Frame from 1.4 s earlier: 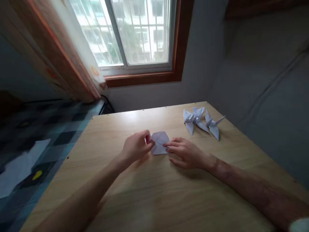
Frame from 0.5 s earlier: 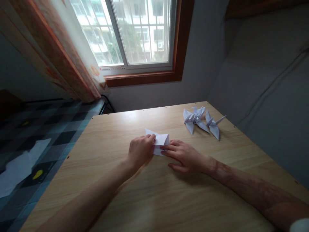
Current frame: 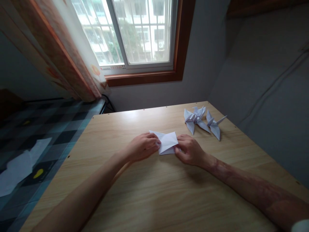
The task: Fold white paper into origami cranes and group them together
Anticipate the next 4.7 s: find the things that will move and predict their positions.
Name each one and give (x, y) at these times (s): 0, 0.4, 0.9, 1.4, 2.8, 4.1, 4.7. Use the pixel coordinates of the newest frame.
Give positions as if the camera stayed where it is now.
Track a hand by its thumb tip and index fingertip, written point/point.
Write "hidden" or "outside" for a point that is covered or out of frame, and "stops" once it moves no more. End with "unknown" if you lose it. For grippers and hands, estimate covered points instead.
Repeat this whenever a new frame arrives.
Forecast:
partly folded white paper: (166, 142) (167, 145) (167, 145) (168, 148) stops
left hand: (159, 146)/(162, 145) (161, 151)/(163, 148) (158, 144)/(162, 139) (164, 149)/(167, 141) (161, 155)/(166, 152) (156, 163)/(166, 154) (167, 152)/(162, 149)
right hand: (175, 149)/(179, 153) (177, 144)/(172, 140) (174, 142)/(170, 137) (169, 149)/(168, 138) (179, 151)/(173, 151) (174, 163)/(172, 141) (173, 159)/(167, 137)

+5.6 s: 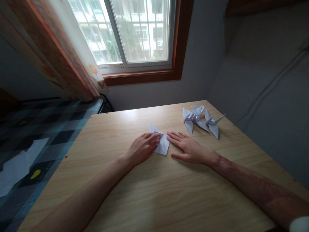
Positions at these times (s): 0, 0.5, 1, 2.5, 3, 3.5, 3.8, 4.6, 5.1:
partly folded white paper: (161, 142) (161, 144) (161, 144) (156, 144) (155, 143) (157, 144) (160, 147) (162, 147) (163, 146)
left hand: (157, 144)/(162, 142) (163, 157)/(159, 142) (161, 151)/(156, 143) (148, 140)/(149, 138) (146, 138)/(147, 135) (152, 139)/(148, 140) (154, 157)/(154, 151) (155, 150)/(157, 151) (154, 151)/(156, 151)
right hand: (172, 156)/(165, 138) (172, 154)/(166, 134) (171, 153)/(174, 150) (169, 178)/(158, 155) (170, 173)/(160, 156) (170, 174)/(159, 156) (168, 175)/(157, 155) (167, 176)/(158, 152) (167, 175)/(158, 150)

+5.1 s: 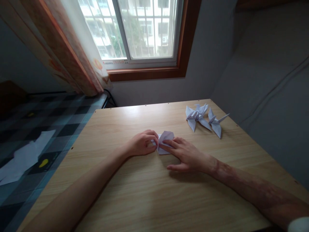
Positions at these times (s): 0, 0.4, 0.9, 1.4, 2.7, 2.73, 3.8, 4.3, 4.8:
left hand: (156, 147)/(158, 147) (158, 149)/(159, 146) (159, 150)/(158, 146) (159, 139)/(156, 144) (155, 129)/(152, 130) (154, 129)/(152, 130) (158, 133)/(157, 133) (159, 139)/(156, 139) (162, 139)/(158, 141)
right hand: (168, 170)/(159, 145) (168, 171)/(159, 146) (168, 169)/(160, 148) (168, 171)/(158, 146) (175, 172)/(165, 149) (175, 172)/(165, 149) (179, 150)/(173, 149) (182, 143)/(181, 144) (182, 142)/(181, 143)

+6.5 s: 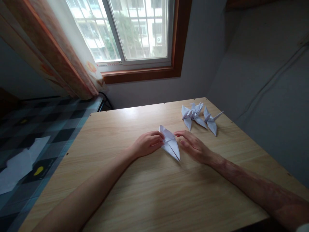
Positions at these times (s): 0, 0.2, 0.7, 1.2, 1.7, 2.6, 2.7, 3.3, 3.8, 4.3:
partly folded white paper: (170, 143) (169, 145) (167, 148) (167, 151) (167, 152) (167, 154) (167, 154) (169, 151) (168, 141) (165, 139)
left hand: (163, 144)/(164, 146) (164, 145)/(164, 143) (163, 143)/(167, 146) (164, 144)/(165, 147) (164, 146)/(164, 147) (162, 144)/(165, 148) (161, 145)/(164, 151) (163, 160)/(170, 158) (160, 147)/(161, 149) (156, 144)/(157, 146)
right hand: (181, 141)/(175, 136) (180, 145)/(173, 138) (184, 141)/(175, 131) (181, 148)/(176, 146) (182, 148)/(182, 150) (181, 150)/(179, 151) (181, 151)/(179, 152) (181, 155)/(180, 155) (181, 145)/(177, 144) (176, 140)/(176, 141)

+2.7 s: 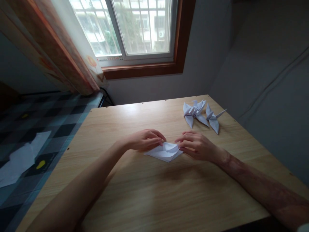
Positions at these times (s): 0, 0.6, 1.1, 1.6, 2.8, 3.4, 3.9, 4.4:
partly folded white paper: (167, 151) (169, 149) (168, 139) (166, 136) (169, 139) (169, 140) (169, 141) (166, 141)
left hand: (161, 142)/(164, 149) (162, 157)/(170, 155) (160, 144)/(161, 146) (156, 141)/(157, 144) (162, 145)/(162, 144) (164, 146)/(165, 142) (164, 147)/(166, 145) (166, 151)/(164, 146)
right hand: (181, 149)/(179, 150) (181, 153)/(180, 153) (182, 143)/(177, 141) (176, 138)/(176, 138) (174, 142)/(168, 139) (176, 139)/(171, 138) (176, 138)/(172, 137) (173, 140)/(173, 141)

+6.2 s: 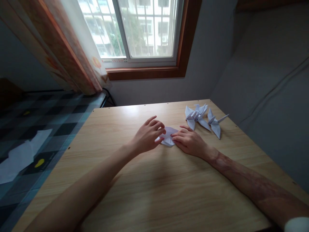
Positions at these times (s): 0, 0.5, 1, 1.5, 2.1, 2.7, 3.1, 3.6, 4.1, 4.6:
partly folded white paper: (168, 137) (168, 134) (168, 133) (168, 130) (167, 130) (167, 131) (168, 134) (171, 140) (170, 140) (169, 143)
left hand: (164, 138)/(165, 136) (166, 134)/(162, 138) (165, 137)/(162, 141) (164, 139)/(162, 140) (163, 136)/(159, 140) (161, 137)/(158, 140) (163, 136)/(157, 139) (166, 138)/(166, 139) (166, 140)/(172, 138) (163, 142)/(169, 142)
right hand: (175, 142)/(171, 143) (174, 141)/(174, 142) (172, 142)/(171, 141) (172, 143)/(167, 140) (173, 144)/(166, 140) (172, 146)/(166, 141) (173, 151)/(167, 146) (184, 133)/(176, 128) (183, 133)/(175, 128) (183, 135)/(174, 130)

